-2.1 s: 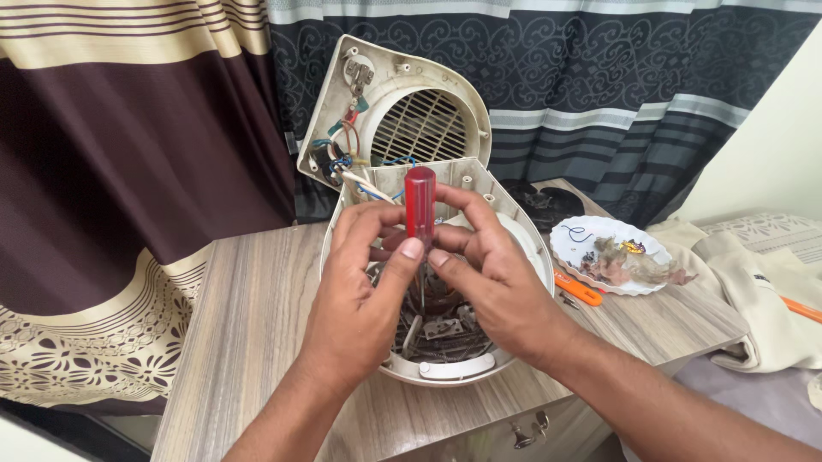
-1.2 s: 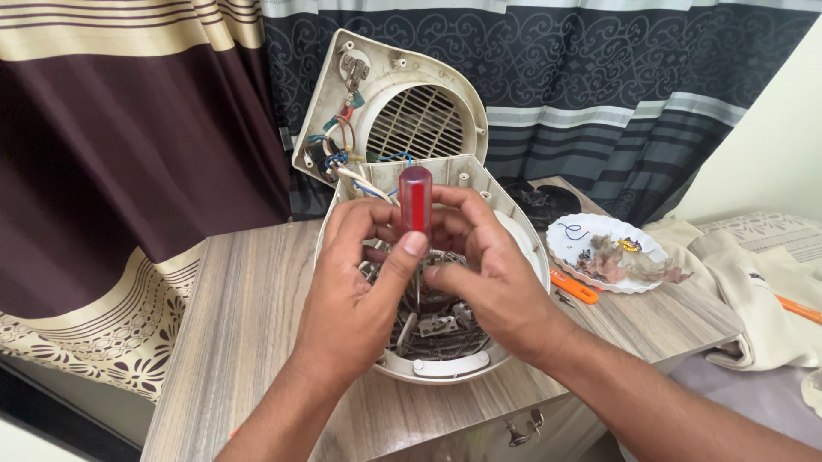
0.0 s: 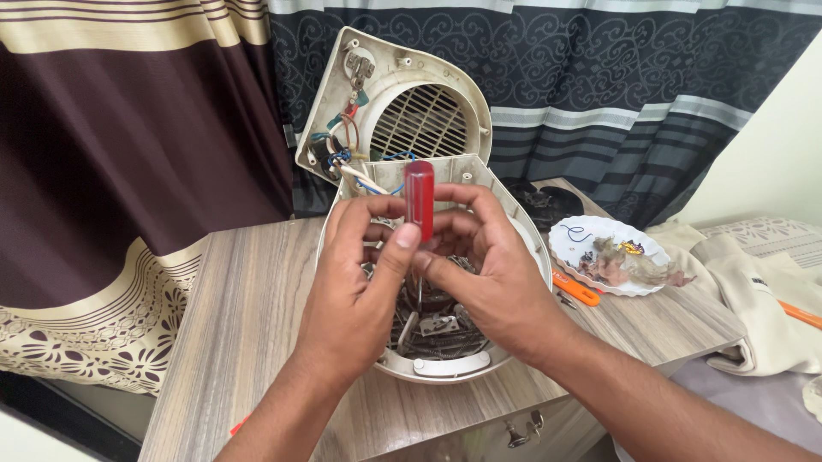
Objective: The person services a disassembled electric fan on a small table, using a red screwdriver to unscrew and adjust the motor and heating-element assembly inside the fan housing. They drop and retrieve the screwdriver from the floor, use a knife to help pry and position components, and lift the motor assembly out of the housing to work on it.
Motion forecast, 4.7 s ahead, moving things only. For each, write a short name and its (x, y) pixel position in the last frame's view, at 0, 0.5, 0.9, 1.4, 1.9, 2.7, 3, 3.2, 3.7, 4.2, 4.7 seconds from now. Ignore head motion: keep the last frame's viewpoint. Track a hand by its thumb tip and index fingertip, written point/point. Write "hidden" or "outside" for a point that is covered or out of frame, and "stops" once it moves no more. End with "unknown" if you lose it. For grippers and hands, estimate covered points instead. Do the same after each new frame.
left hand: (407, 233)/(404, 214) (431, 244)/(418, 221) (413, 208)/(436, 186) (433, 234)/(420, 206) (411, 224)/(423, 205) (426, 234)/(408, 208) (432, 237)/(397, 221) (435, 233)/(397, 225) (414, 227)/(415, 199) (441, 238)/(408, 229) (421, 231)/(421, 208)
right hand: (422, 260)/(430, 199) (415, 262)/(420, 197) (418, 261)/(429, 196) (413, 259)/(420, 199) (417, 248)/(414, 196) (425, 245)/(416, 196) (413, 253)/(415, 203) (414, 260)/(416, 203) (420, 253)/(421, 197) (414, 270)/(421, 200) (421, 251)/(418, 193)

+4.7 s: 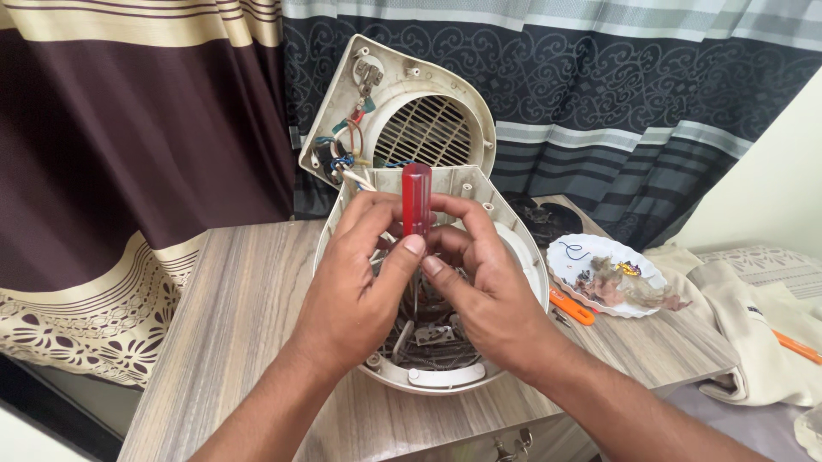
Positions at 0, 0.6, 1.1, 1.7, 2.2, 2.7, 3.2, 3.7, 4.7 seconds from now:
left hand: (421, 239)/(422, 216) (434, 248)/(422, 214) (442, 256)/(417, 231) (401, 227)/(415, 218) (420, 233)/(421, 214) (436, 247)/(419, 225) (409, 239)/(422, 219) (443, 249)/(412, 222) (415, 238)/(419, 219)
right hand: (419, 259)/(419, 201) (424, 262)/(431, 202) (419, 267)/(431, 205) (429, 259)/(421, 204) (424, 260)/(430, 204) (434, 270)/(434, 202) (431, 252)/(425, 200) (420, 262)/(429, 204) (428, 257)/(425, 199)

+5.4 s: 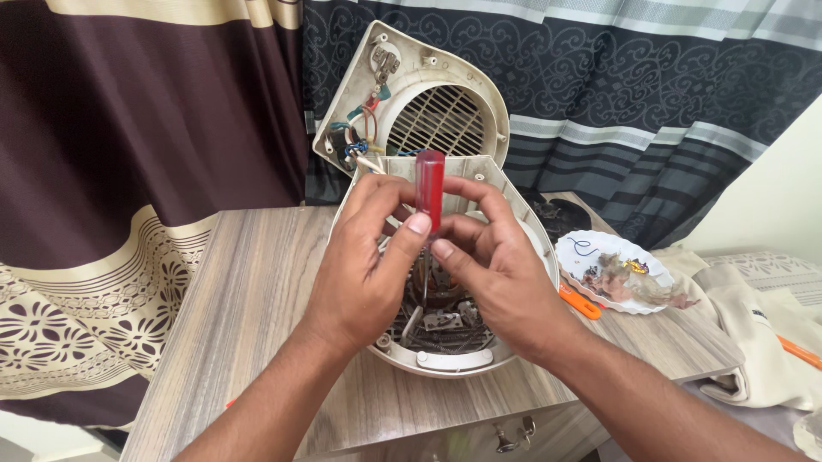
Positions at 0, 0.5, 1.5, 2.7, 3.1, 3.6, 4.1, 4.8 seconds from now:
left hand: (424, 220)/(425, 205) (452, 234)/(421, 214) (427, 226)/(425, 195) (432, 235)/(419, 212) (453, 235)/(420, 215) (430, 225)/(426, 208) (446, 232)/(419, 213) (443, 231)/(414, 213)

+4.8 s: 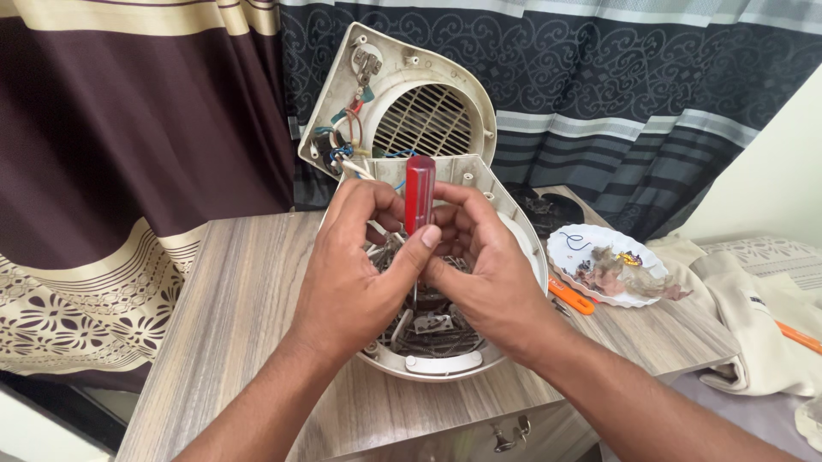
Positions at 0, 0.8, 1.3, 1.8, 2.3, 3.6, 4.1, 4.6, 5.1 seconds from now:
left hand: (431, 233)/(402, 215) (410, 226)/(413, 207) (415, 221)/(401, 207) (420, 235)/(399, 212) (417, 227)/(416, 210) (428, 231)/(404, 208) (429, 235)/(407, 208) (408, 220)/(413, 196) (431, 227)/(404, 207)
right hand: (415, 250)/(420, 190) (430, 240)/(420, 191) (420, 245)/(420, 191) (420, 254)/(423, 188) (433, 234)/(424, 189) (419, 248)/(426, 193) (426, 253)/(431, 188) (427, 241)/(427, 185) (418, 254)/(421, 196)

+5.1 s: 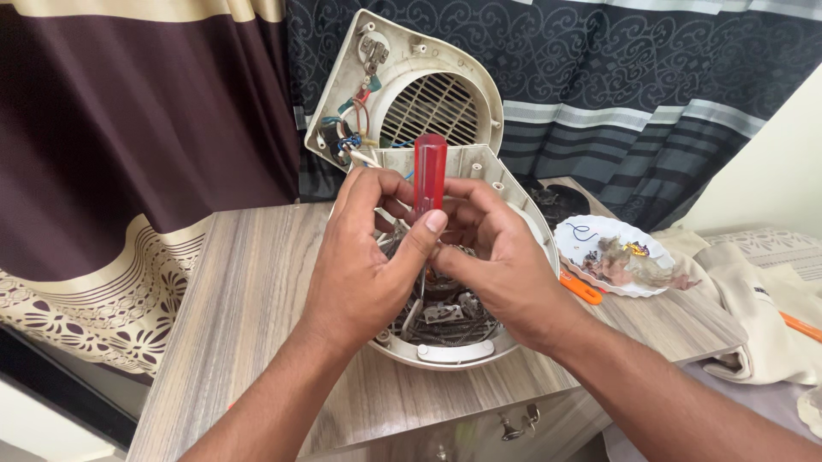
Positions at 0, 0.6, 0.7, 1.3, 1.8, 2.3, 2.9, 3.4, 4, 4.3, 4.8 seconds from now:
red-handled screwdriver: (428, 200) (498, 149) (505, 133) (489, 151) (483, 153) (480, 153) (466, 153) (463, 158) (455, 169) (445, 172) (433, 197)
left hand: (440, 217)/(411, 198) (411, 272)/(397, 257) (415, 294)/(389, 266) (395, 312)/(367, 294) (397, 317)/(373, 312) (387, 308)/(355, 289) (381, 290)/(351, 267) (381, 290)/(356, 279) (387, 304)/(353, 298) (388, 313)/(368, 299) (376, 316)/(373, 303)
right hand: (426, 245)/(428, 187) (482, 185)/(478, 154) (494, 165)/(486, 136) (477, 176)/(468, 158) (475, 177)/(463, 159) (470, 176)/(460, 157) (455, 175)/(448, 155) (452, 183)/(445, 162) (448, 196)/(443, 170) (436, 204)/(440, 168) (431, 230)/(430, 182)

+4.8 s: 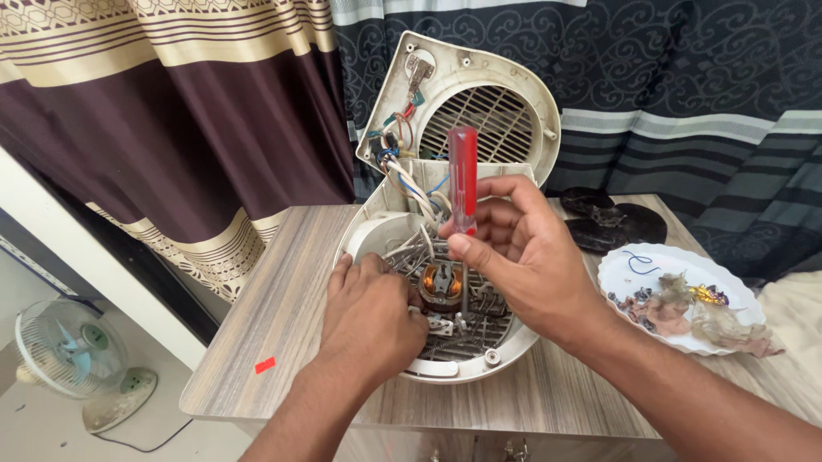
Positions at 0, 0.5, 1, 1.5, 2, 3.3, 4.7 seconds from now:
red-handled screwdriver: (464, 209) (466, 206) (459, 231) (433, 249) (430, 246) (433, 237) (433, 244)
left hand: (411, 319)/(413, 307) (417, 314)/(415, 300) (417, 326)/(412, 306) (418, 326)/(400, 296) (436, 309)/(413, 300) (412, 314)/(411, 305) (413, 316)/(405, 297)
right hand: (456, 241)/(464, 194) (456, 240)/(468, 190) (451, 266)/(456, 215) (430, 278)/(427, 241) (429, 281)/(428, 254) (415, 256)/(433, 176) (444, 248)/(434, 196)

